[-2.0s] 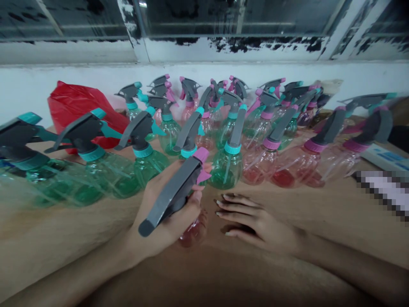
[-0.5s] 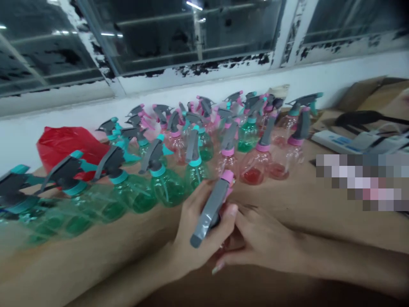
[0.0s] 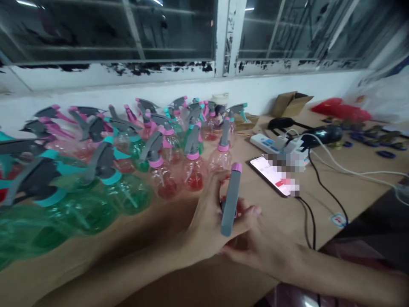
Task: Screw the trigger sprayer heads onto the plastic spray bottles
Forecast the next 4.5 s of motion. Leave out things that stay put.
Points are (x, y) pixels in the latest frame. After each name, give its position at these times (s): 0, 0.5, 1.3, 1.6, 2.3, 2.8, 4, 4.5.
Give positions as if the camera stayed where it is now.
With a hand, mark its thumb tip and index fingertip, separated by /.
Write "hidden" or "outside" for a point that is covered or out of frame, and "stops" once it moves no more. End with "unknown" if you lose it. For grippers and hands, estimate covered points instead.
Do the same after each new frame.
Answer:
pink spray bottle with grey trigger head: (233, 207) (258, 161) (247, 151) (250, 156) stops
green spray bottle with grey trigger head: outside outside outside outside outside outside outside (41, 301)
left hand: (256, 210)/(239, 177) (208, 220)/(212, 209) (200, 227)/(206, 228) (177, 243)/(185, 243) outside outside outside (70, 279)/(72, 231)
right hand: (221, 250)/(220, 211) (254, 177)/(254, 157) (243, 163)/(245, 142) (247, 185)/(252, 162) outside unknown

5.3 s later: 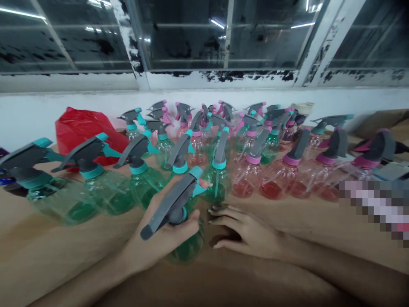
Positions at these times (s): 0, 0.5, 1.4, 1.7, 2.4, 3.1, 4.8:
left hand: (196, 208)/(203, 182) (199, 209)/(204, 190) (191, 212)/(206, 190) (192, 210)/(206, 187) (191, 210)/(204, 188) (190, 210)/(205, 197) (190, 206)/(201, 194)

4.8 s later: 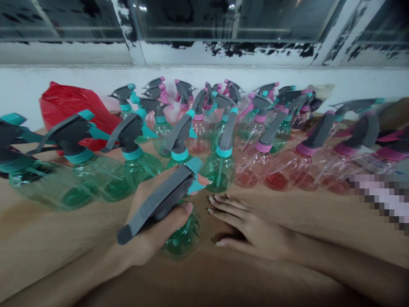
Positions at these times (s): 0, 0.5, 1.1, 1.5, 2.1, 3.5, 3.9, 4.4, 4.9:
left hand: (189, 198)/(202, 184) (187, 201)/(207, 176) (188, 202)/(202, 193) (186, 201)/(199, 195) (185, 200)/(202, 184) unknown

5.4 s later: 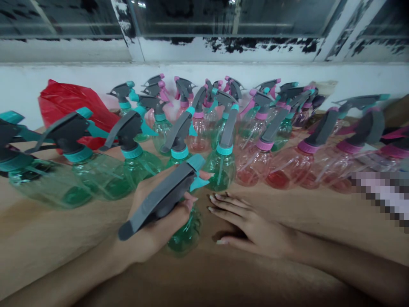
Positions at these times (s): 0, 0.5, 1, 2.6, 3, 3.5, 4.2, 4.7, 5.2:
green spray bottle with grey trigger head: (176, 211) (175, 213) (178, 210) (80, 254) outside outside (8, 184) (1, 178) (1, 178)
green spray bottle with grey trigger head: (35, 166) (35, 166) (35, 166) (35, 166) (35, 166) (16, 194) outside (43, 296) (177, 250)
left hand: (187, 201)/(207, 178) (186, 199)/(195, 197) (189, 196)/(201, 181) (46, 281)/(73, 245) outside unknown
right hand: (222, 245)/(209, 209) (222, 246)/(209, 210) (223, 246)/(209, 210) (190, 246)/(185, 225) outside outside outside unknown

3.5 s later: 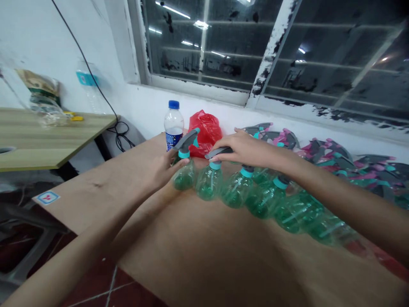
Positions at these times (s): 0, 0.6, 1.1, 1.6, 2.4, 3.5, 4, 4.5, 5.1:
green spray bottle with grey trigger head: (176, 173) (184, 161) (182, 157) stops
green spray bottle with grey trigger head: (212, 173) (210, 193) (272, 248) (360, 272) (342, 249) (342, 250) (341, 249) (340, 248) (349, 250)
right hand: (212, 160)/(211, 154) (210, 185)/(214, 183) (308, 260)/(301, 249) outside outside (350, 281)/(331, 257) stops

